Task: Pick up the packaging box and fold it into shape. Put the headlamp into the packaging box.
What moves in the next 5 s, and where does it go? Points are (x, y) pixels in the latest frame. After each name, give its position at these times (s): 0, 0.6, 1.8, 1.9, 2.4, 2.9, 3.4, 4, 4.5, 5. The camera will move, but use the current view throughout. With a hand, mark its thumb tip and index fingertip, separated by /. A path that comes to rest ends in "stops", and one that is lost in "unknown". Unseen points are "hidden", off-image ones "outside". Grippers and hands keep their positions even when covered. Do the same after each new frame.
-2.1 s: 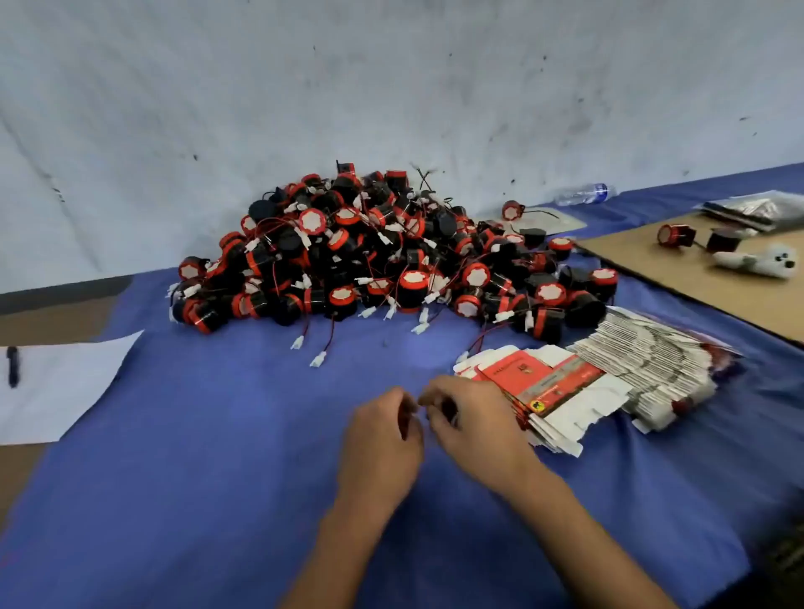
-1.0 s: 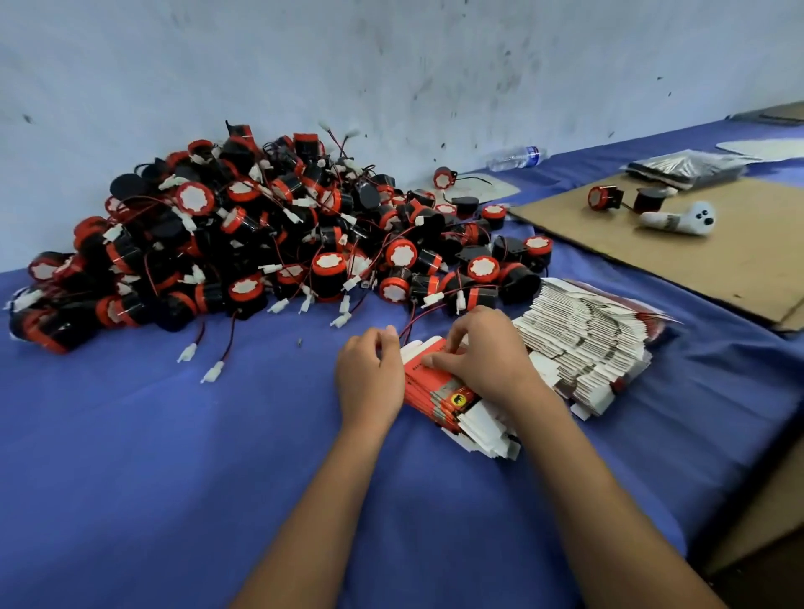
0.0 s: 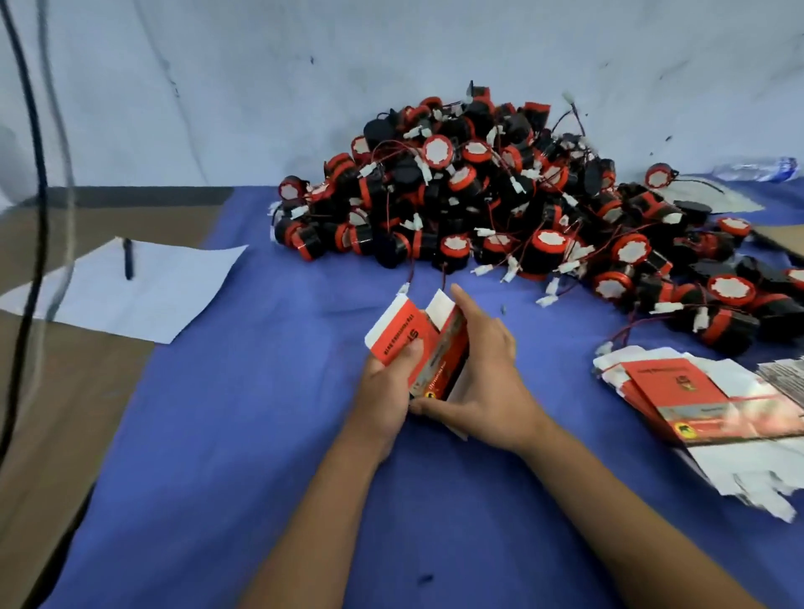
red and white packaging box: (425, 352) (481, 337) (493, 334) (487, 334) (429, 354) (468, 322) (404, 331) (456, 342) (437, 344) (429, 334)
left hand: (414, 342)/(425, 330) (488, 395)/(454, 315) (470, 341)/(444, 306) (465, 330)/(453, 310) (420, 337)/(400, 340) (414, 311)/(412, 281) (411, 334)/(375, 303) (409, 316)/(440, 289) (389, 321)/(420, 308) (414, 324)/(413, 320)
right hand: (407, 397)/(454, 287) (463, 331)/(461, 294) (445, 344)/(464, 304) (437, 340)/(461, 304) (480, 323)/(457, 276) (466, 311)/(470, 322) (406, 359)/(414, 360) (432, 344)/(434, 326) (424, 352)/(430, 332) (427, 378)/(413, 359)

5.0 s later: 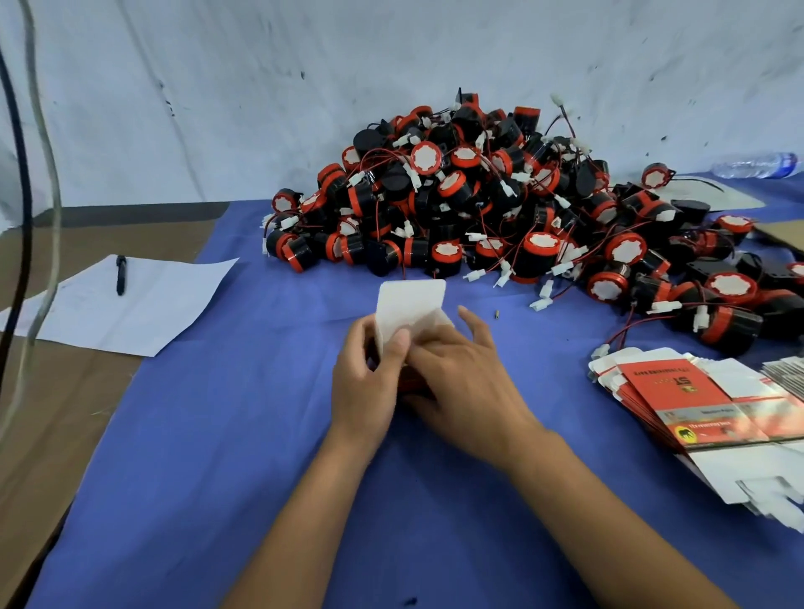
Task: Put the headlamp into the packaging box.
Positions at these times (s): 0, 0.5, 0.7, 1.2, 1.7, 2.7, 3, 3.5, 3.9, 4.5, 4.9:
red and white packaging box: (407, 339) (374, 343) (363, 342) (359, 342) (374, 360) (401, 352) (391, 350) (410, 361) (407, 362) (400, 343) (408, 343)
red and black headlamp: (445, 257) (443, 262) (428, 320) (426, 338) (379, 329) (396, 353) (393, 360) (407, 357) (407, 360) hidden hidden
left hand: (399, 330)/(399, 326) (332, 347)/(345, 339) (322, 353)/(333, 339) (320, 353)/(333, 338) (355, 349)/(371, 345) (390, 342)/(380, 334) (388, 347)/(383, 337) (404, 348)/(393, 342) (392, 350)/(397, 345) (405, 354)/(397, 359) (414, 387)/(410, 342)
right hand: (415, 387)/(400, 367) (421, 303)/(447, 329) (464, 329)/(499, 343) (407, 360)/(428, 324) (369, 359)/(377, 314) (437, 293)/(434, 300) (415, 336)/(409, 345) (422, 302)/(430, 308) (427, 311)/(423, 317) (408, 331)/(395, 337) (406, 340)/(396, 355)

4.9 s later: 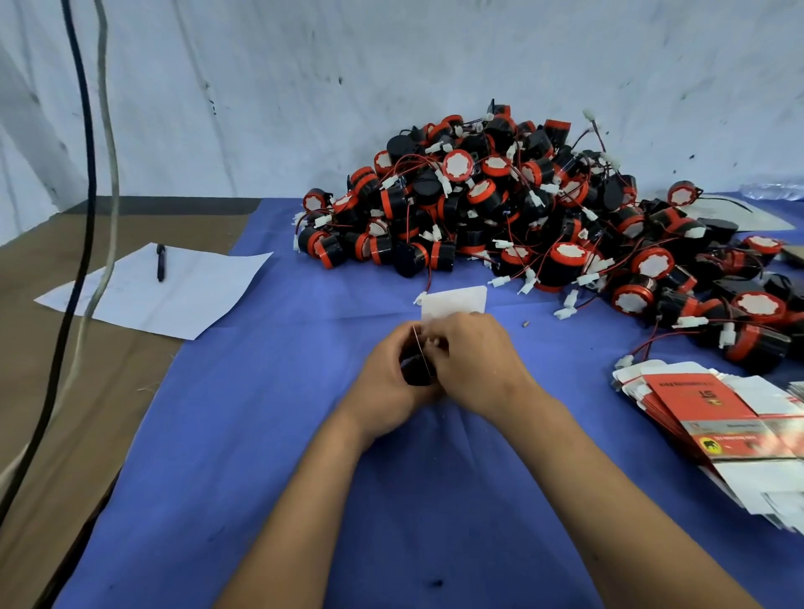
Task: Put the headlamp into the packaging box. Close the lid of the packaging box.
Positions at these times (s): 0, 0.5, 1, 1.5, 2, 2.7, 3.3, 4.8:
red and white packaging box: (437, 342) (431, 342) (433, 339) (451, 357) (443, 371) (442, 369) (442, 363) (447, 358)
left hand: (441, 384)/(439, 341) (444, 384)/(436, 336) (444, 384)/(435, 332) (437, 375)/(435, 331) (419, 365)/(434, 342) (437, 393)/(437, 353) (430, 391)/(435, 331) (428, 365)/(423, 363)
right hand: (436, 339)/(425, 352) (439, 353)/(440, 369) (438, 364)/(435, 377) (464, 344)/(461, 334) (480, 355)/(445, 348) (441, 383)/(441, 351) (450, 361)/(446, 342) (467, 359)/(461, 349)

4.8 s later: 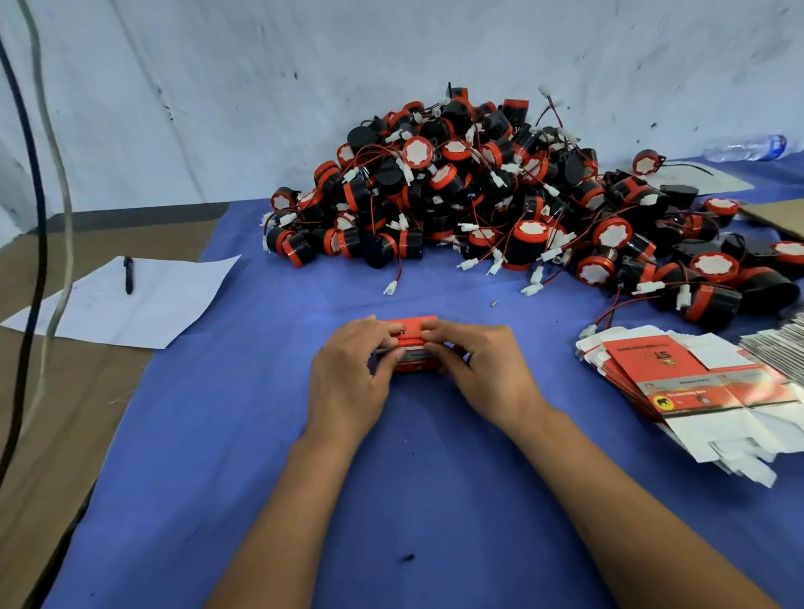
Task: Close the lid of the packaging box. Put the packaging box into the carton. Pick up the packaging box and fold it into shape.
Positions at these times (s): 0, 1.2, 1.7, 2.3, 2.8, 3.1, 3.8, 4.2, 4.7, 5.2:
red and white packaging box: (413, 344) (524, 299) hidden hidden hidden hidden hidden hidden hidden hidden
red and white packaging box: (685, 383) (685, 383) (685, 383) (666, 378) (535, 305) (402, 330) (432, 322) (411, 328) (430, 331) (438, 331)
left hand: (396, 352)/(390, 351) (535, 300)/(521, 294) unknown
right hand: (433, 343)/(427, 334) (535, 327)/(530, 277) unknown

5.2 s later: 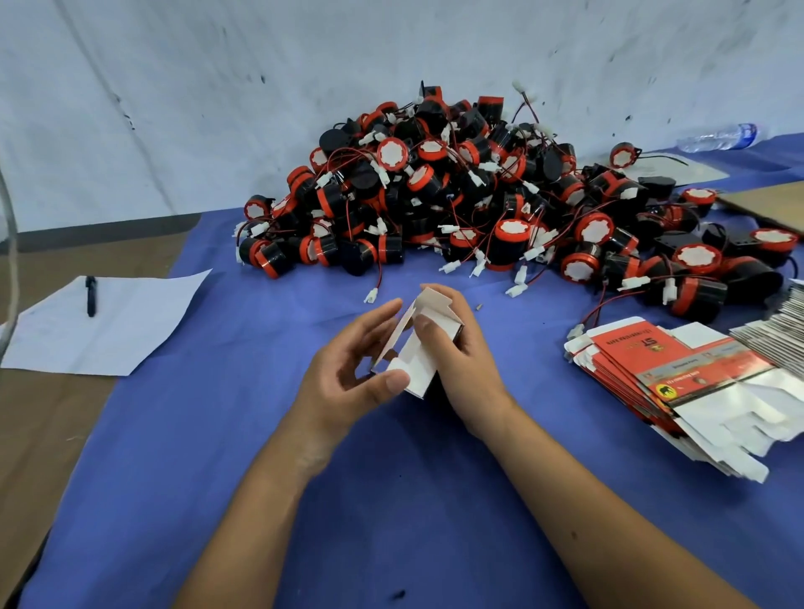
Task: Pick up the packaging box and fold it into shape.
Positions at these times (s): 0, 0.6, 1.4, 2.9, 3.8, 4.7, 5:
red and white packaging box: (420, 342) (375, 336) (380, 349) (383, 348) (385, 348) (376, 333) (399, 333)
red and black headlamp: (509, 240) (509, 240) (509, 240) (509, 240) (509, 240) (509, 240) (487, 265)
left hand: (411, 372)/(403, 306) (368, 324)/(364, 317) (366, 327)/(373, 304) (389, 381)/(371, 291) (398, 373)/(373, 296) (361, 336)/(346, 328) (378, 341)/(362, 327)
right hand: (417, 319)/(417, 295) (391, 322)/(402, 276) (391, 348)/(386, 322) (382, 350)/(387, 318) (397, 352)/(389, 323) (413, 330)/(392, 328) (493, 259)/(501, 209)

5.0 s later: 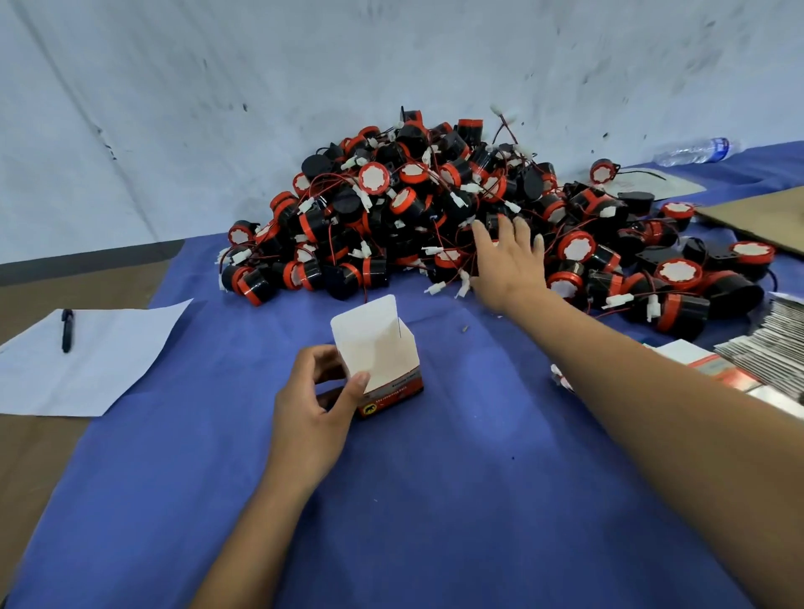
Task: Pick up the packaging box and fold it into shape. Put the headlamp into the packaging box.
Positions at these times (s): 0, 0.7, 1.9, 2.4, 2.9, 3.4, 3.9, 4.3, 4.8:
red and white packaging box: (381, 362) (332, 381) (344, 369) (342, 369) (338, 356) (344, 372) (348, 373) (367, 380) (361, 400)
red and black headlamp: (459, 299) (403, 374) (346, 385) (334, 385) hidden hidden hidden (364, 390) hidden
left hand: (360, 371)/(343, 357) (290, 385)/(302, 364) (330, 376)/(334, 361) (352, 374)/(339, 364) (334, 371)/(336, 370) (354, 408)/(347, 370) (362, 424)/(348, 367) (356, 418)/(349, 368) (328, 404)/(351, 369)
right hand: (477, 280)/(482, 230) (396, 397)/(397, 358) (362, 399)/(354, 380) (363, 368)/(353, 375) (330, 375)/(314, 383) (353, 389)/(341, 402) (347, 404)/(342, 405) (389, 359)/(392, 350) (398, 386)/(362, 377)

